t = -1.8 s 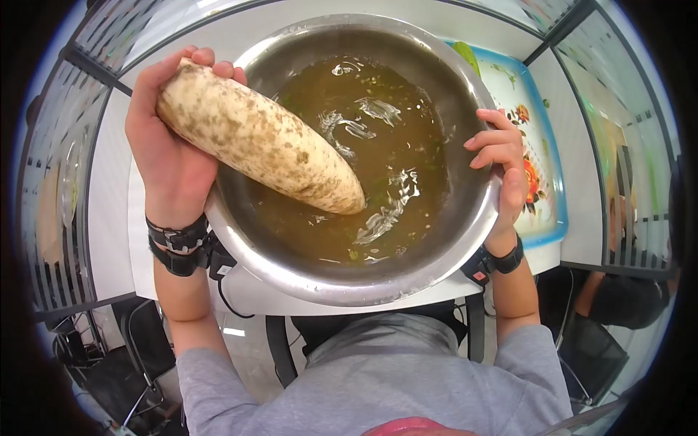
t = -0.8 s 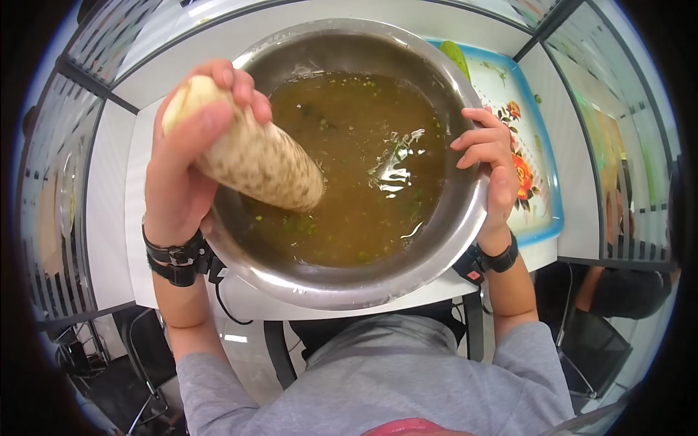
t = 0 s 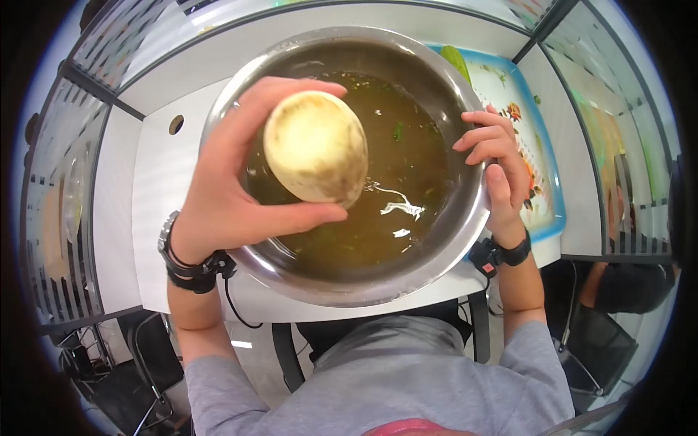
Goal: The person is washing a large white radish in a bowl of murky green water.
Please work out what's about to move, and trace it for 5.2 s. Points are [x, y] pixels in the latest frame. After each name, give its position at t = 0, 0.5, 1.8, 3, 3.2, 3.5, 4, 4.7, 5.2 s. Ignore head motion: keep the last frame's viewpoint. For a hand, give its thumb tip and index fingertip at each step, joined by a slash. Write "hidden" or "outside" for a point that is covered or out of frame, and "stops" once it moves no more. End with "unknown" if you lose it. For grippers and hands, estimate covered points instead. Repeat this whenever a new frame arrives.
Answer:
large white radish: [318, 150] [345, 191] [355, 157] [374, 263] [326, 224] [369, 151] [448, 208] [384, 199] [362, 170]
left hand: [335, 217]/[333, 92] [352, 220]/[314, 140] [277, 117]/[268, 114] [262, 108]/[248, 94] [270, 110]/[253, 94] [280, 116]/[268, 104] [292, 124]/[283, 111] [328, 288]/[336, 277] [311, 321]/[327, 369]
right hand: [485, 166]/[474, 159] [355, 239]/[324, 137] [375, 182]/[375, 118] [385, 302]/[380, 243] [367, 258]/[342, 211] [408, 178]/[402, 126] [458, 254]/[457, 203] [397, 233]/[380, 171] [399, 207]/[388, 149]

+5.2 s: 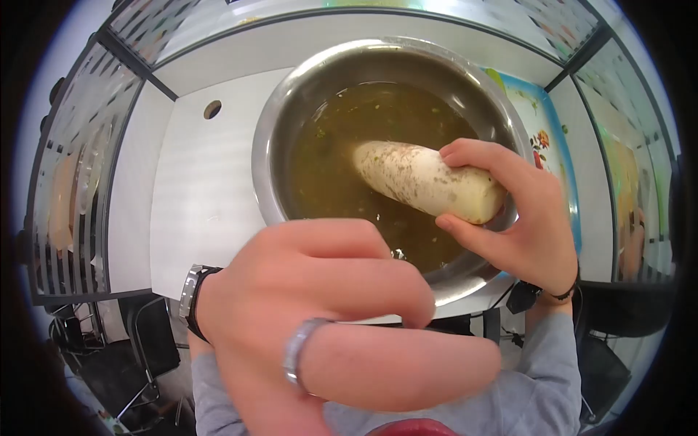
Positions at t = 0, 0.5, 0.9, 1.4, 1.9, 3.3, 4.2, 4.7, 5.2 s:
large white radish: [428, 180] [467, 185] [455, 233] [430, 193] [500, 213] [439, 170] [453, 202] [497, 171] [492, 233]
left hand: [399, 318]/[415, 364] [363, 114]/[329, 136] [354, 115]/[324, 145] [354, 114]/[316, 140] [355, 116]/[318, 145] [349, 110]/[310, 133] [352, 113]/[310, 137] stops
right hand: [456, 219]/[455, 164] [507, 214]/[501, 161] [461, 274]/[470, 211] [471, 220]/[465, 172] [527, 234]/[530, 174] [462, 193]/[466, 142] [461, 227]/[470, 168] [506, 206]/[513, 159] [469, 283]/[486, 226]

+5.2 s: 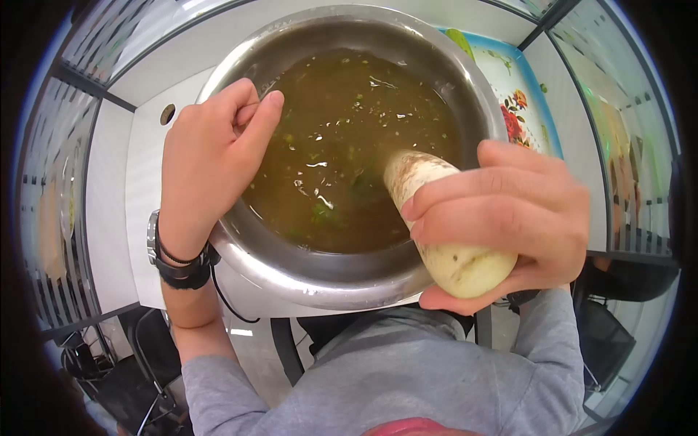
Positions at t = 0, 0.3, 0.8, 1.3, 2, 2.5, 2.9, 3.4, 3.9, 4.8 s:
large white radish: [445, 218] [449, 174] [456, 197] [415, 178] [468, 151] [396, 204] [390, 117] [446, 179] [369, 152] [448, 188]
left hand: [276, 93]/[234, 128] [276, 93]/[235, 128] [276, 95]/[235, 130] [274, 95]/[235, 127] [280, 103]/[242, 131] [303, 139]/[285, 142] [302, 136]/[286, 133] [289, 116]/[292, 107] [308, 170]/[306, 119] [308, 176]/[305, 127]
right hand: [422, 278]/[430, 211] [439, 229]/[445, 126] [457, 264]/[430, 169] [424, 226]/[402, 156] [495, 191]/[482, 114] [423, 248]/[405, 183] [429, 147]/[423, 83] [480, 226]/[483, 144] [416, 194]/[415, 130] [476, 244]/[488, 157]

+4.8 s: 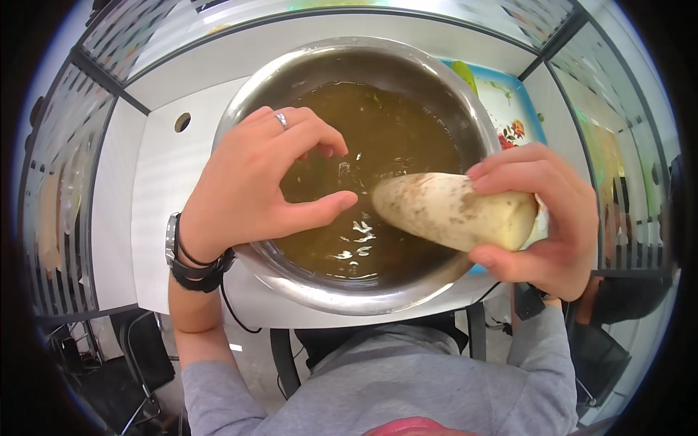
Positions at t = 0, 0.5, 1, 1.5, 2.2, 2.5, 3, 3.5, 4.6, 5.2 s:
large white radish: [453, 209] [387, 162] [394, 148] [377, 182] [430, 182] [441, 233] [390, 212] [407, 142] [386, 168] [407, 192]
left hand: [329, 195]/[330, 151] [328, 196]/[330, 150] [335, 189]/[329, 152] [315, 127]/[317, 128] [303, 110]/[295, 119] [306, 115]/[294, 122] [308, 116]/[295, 122] [307, 119]/[293, 124] [312, 128]/[297, 129] [351, 228]/[370, 152]
right hand: [475, 256]/[486, 183] [428, 187]/[428, 143] [429, 171]/[421, 120] [418, 217]/[378, 167] [463, 217]/[456, 156] [466, 269]/[463, 203] [422, 249]/[407, 195] [454, 179]/[445, 129] [438, 192]/[428, 140] [424, 234]/[412, 186]

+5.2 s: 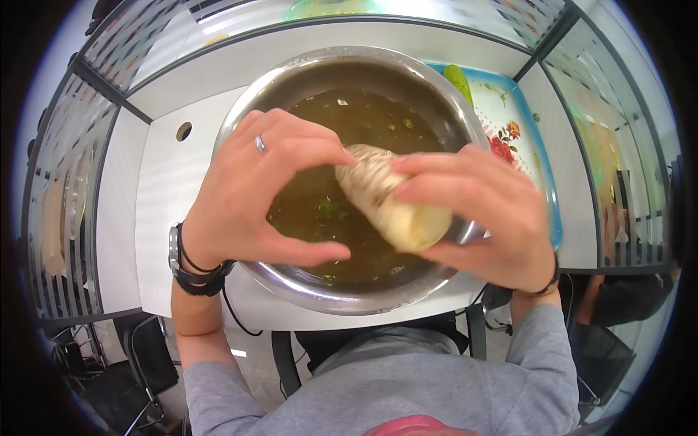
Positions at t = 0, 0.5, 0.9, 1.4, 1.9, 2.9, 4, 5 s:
large white radish: [390, 196] [327, 196] [292, 150] [249, 153] [264, 140] [268, 162] [267, 214] [359, 216]
left hand: [340, 232]/[352, 160] [333, 209]/[336, 144] [306, 153]/[283, 116] [203, 98]/[220, 90] [157, 101]/[171, 91] [166, 101]/[178, 91] [310, 246]/[301, 161] [364, 254]/[354, 256]
right hand: [410, 236]/[392, 191] [418, 222]/[404, 178] [442, 157]/[438, 146] [499, 174]/[474, 185] [499, 180]/[477, 194] [504, 189]/[473, 200] [258, 290]/[219, 183] [347, 340]/[334, 348]

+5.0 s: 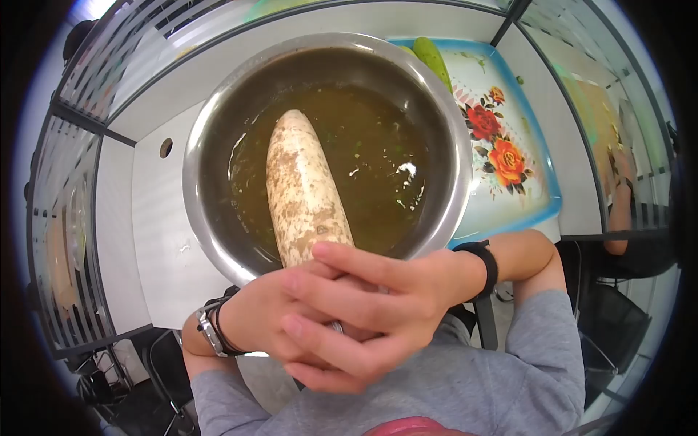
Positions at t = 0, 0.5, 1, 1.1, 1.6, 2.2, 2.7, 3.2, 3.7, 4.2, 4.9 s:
large white radish: [309, 213] [329, 216] [323, 210] [320, 209] [320, 206] [330, 214] [303, 195] [323, 202] [337, 214] [317, 204] [330, 216]
right hand: [320, 338]/[299, 349] [307, 306]/[293, 296] [311, 320]/[296, 324] [316, 327]/[307, 337] [313, 322]/[302, 331] [313, 308]/[298, 311] [320, 343]/[319, 352] [303, 343]/[310, 337] [310, 307]/[307, 296] [314, 333]/[315, 342] [317, 308]/[307, 308]

